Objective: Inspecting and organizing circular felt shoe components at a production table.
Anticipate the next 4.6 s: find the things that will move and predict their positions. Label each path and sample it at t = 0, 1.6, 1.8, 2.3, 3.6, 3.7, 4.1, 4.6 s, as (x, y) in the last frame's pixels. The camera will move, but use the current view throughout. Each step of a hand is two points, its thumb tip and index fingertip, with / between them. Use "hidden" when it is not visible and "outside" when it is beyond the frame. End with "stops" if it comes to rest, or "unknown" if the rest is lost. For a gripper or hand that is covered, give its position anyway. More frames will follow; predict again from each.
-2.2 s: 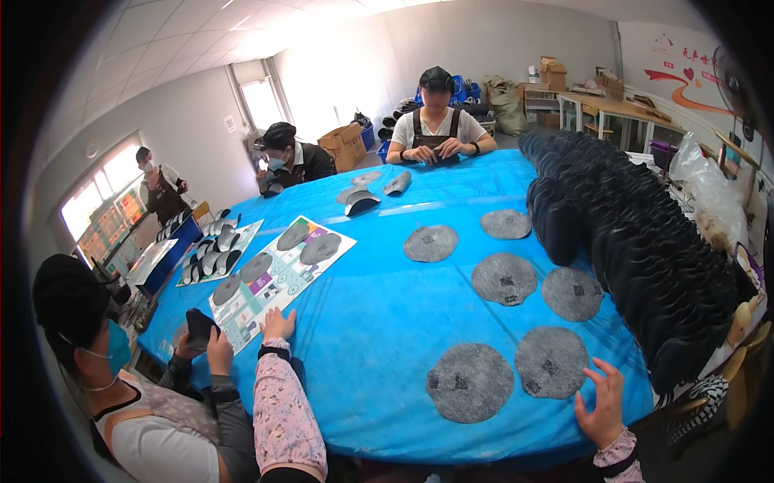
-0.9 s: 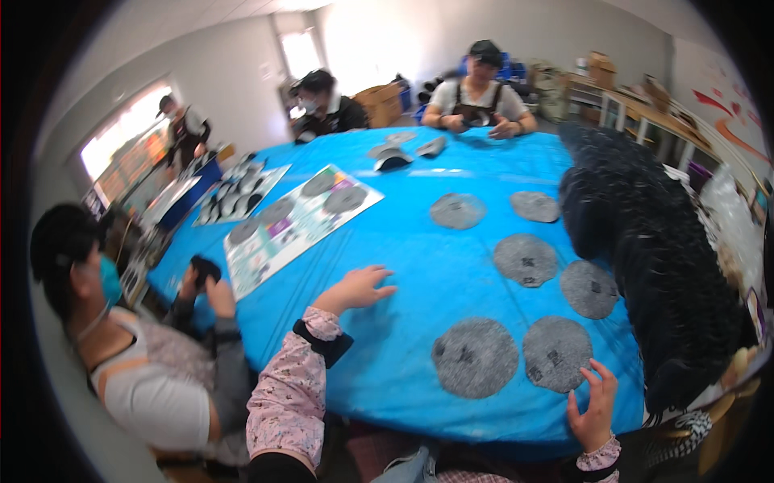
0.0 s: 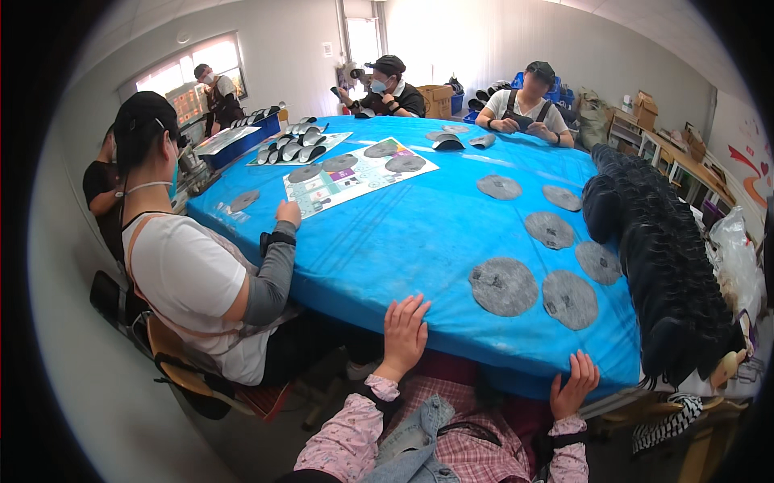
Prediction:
left hand: (425, 320)/(427, 301) (390, 266)/(385, 254) (396, 266)/(395, 260) (496, 424)/(516, 404) (625, 381)/(632, 367) (574, 334)/(581, 312) (424, 271)/(414, 273) (423, 273)/(414, 277)
right hand: (561, 371)/(574, 354) (591, 348)/(593, 363) stops

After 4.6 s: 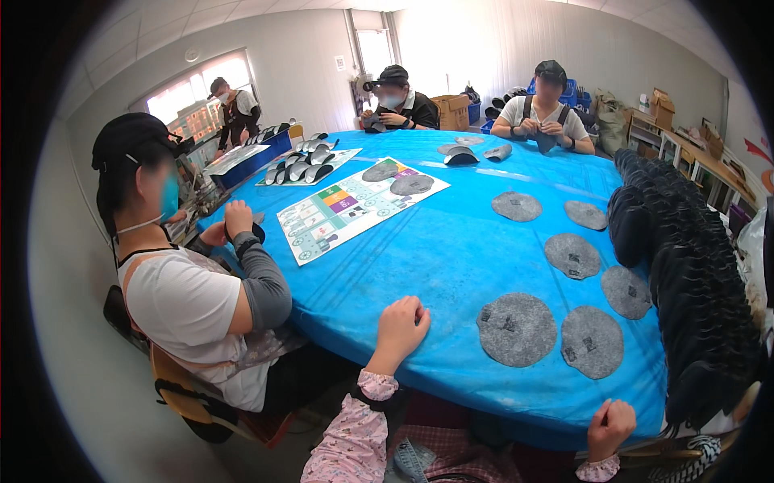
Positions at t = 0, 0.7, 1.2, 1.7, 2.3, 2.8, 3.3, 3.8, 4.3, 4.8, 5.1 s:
left hand: (427, 310)/(417, 314) (430, 309)/(418, 315) (430, 309)/(419, 314) (420, 307)/(408, 312) (422, 299)/(408, 304) (420, 293)/(408, 297) (482, 437)/(491, 428) (473, 399)/(511, 392) (476, 406)/(497, 402) (446, 382)/(468, 384) (459, 362)/(478, 368)
right hand: (610, 399)/(609, 418) (606, 401)/(608, 409) (608, 398)/(608, 418) (605, 398)/(606, 416) (607, 395)/(607, 413) (602, 390)/(602, 405) (580, 438)/(586, 452) outside (539, 467)/(547, 468) (549, 465)/(553, 475) (514, 464)/(514, 471)

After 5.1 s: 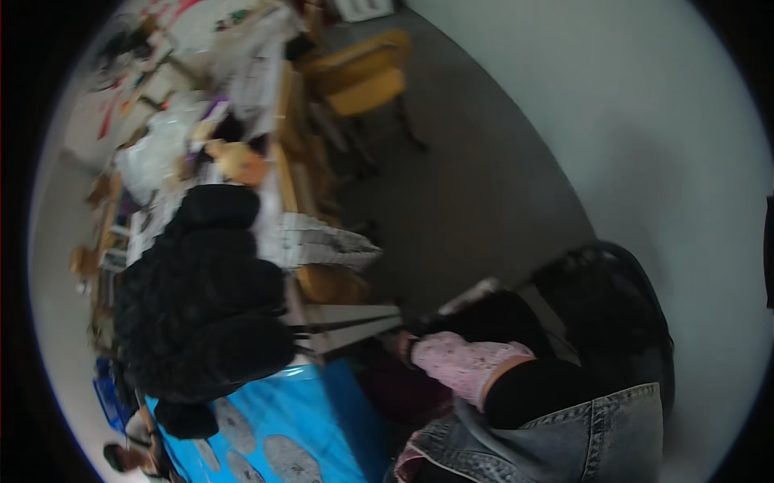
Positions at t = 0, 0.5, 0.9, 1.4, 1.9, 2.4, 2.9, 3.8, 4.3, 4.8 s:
left hand: outside outside/(349, 478) (604, 314)/(581, 284) (681, 287)/(678, 259) (523, 430)/(533, 400) outside/(427, 462) outside outside outside outside
right hand: (430, 342)/(435, 341) (404, 332)/(407, 333) (412, 330)/(413, 334) (365, 347)/(372, 339) (406, 379)/(411, 371) (403, 378)/(408, 371) (472, 333)/(467, 317) (419, 332)/(418, 319) (465, 298)/(459, 289) (407, 339)/(408, 327)

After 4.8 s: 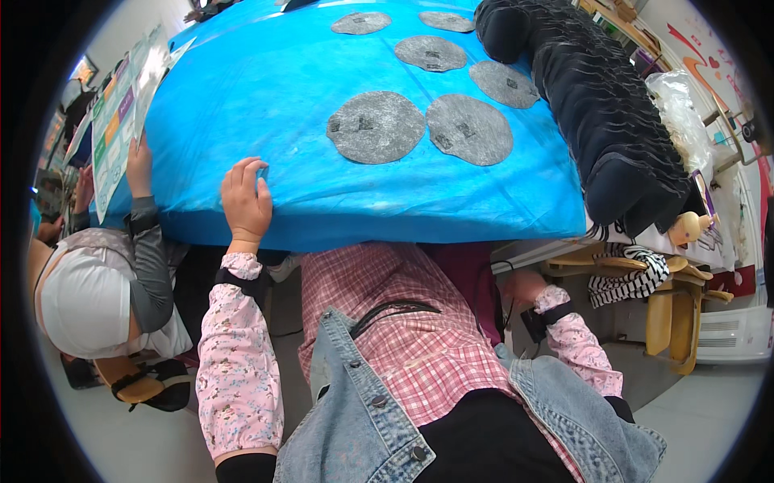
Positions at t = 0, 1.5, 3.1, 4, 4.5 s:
round grey felt piece with black underside: (504, 85) (504, 85) (504, 85) (503, 87) (510, 60)
left hand: (260, 176)/(263, 159) (261, 170)/(263, 156) (352, 172)/(365, 147) (421, 105)/(429, 78) (398, 70)/(403, 39)
right hand: (500, 288)/(506, 291) (483, 294)/(488, 292) (476, 167)/(479, 142) (496, 120)/(496, 97) (528, 80)/(526, 61)

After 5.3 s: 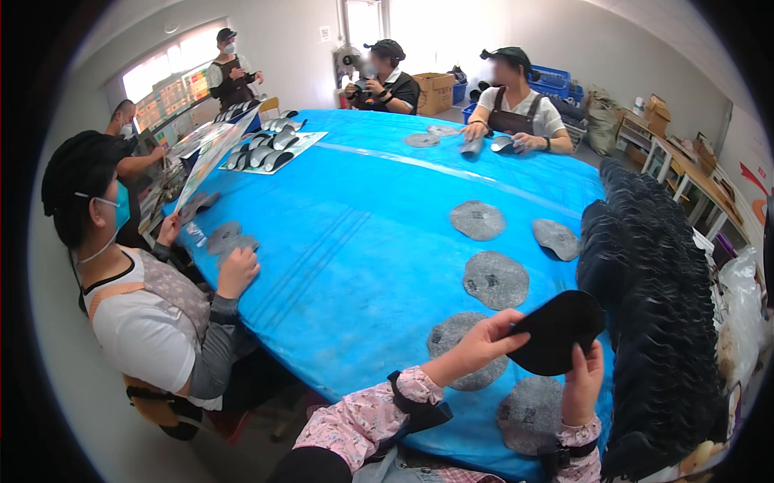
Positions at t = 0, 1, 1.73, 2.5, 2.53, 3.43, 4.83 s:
round grey felt piece with black underside: (556, 332) (418, 261) stops
left hand: (524, 334)/(531, 319) (422, 285)/(408, 253) (395, 270)/(392, 255) (398, 271)/(399, 261) (397, 271)/(399, 262) outside/(470, 457) (521, 302)/(536, 264)
right hand: (576, 344)/(579, 333) (582, 354)/(580, 346) (568, 369)/(571, 365) stops

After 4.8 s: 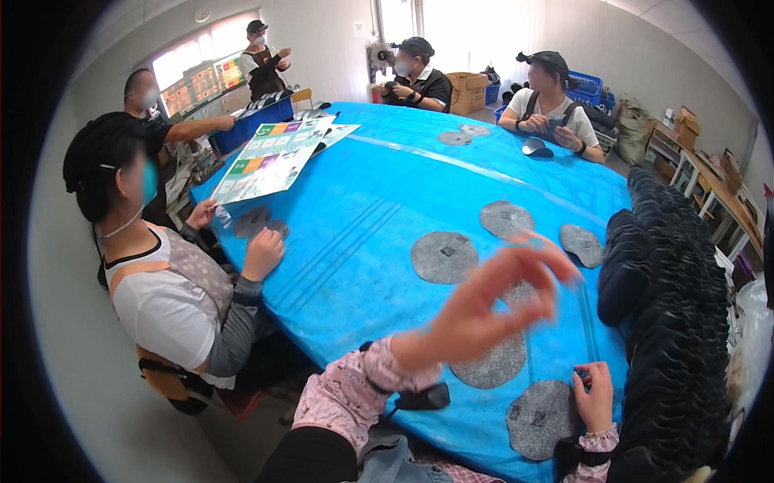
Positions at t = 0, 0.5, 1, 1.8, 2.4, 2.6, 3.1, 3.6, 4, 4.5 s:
left hand: (542, 299)/(559, 263) (402, 238)/(402, 231) (405, 235)/(409, 229) (397, 231)/(400, 253) (399, 232)/(404, 249) (404, 235)/(409, 234) (418, 239)/(415, 233) (417, 239)/(417, 233) (397, 229)/(404, 224) (384, 230)/(399, 228)
right hand: (579, 375)/(583, 369) (576, 376)/(580, 370) (574, 371)/(578, 364) (578, 368)/(584, 370) (579, 367)/(584, 368) (583, 363)/(584, 369) (578, 368)/(583, 369) (582, 365)/(583, 367) (589, 356)/(582, 372) (605, 358)/(583, 384)

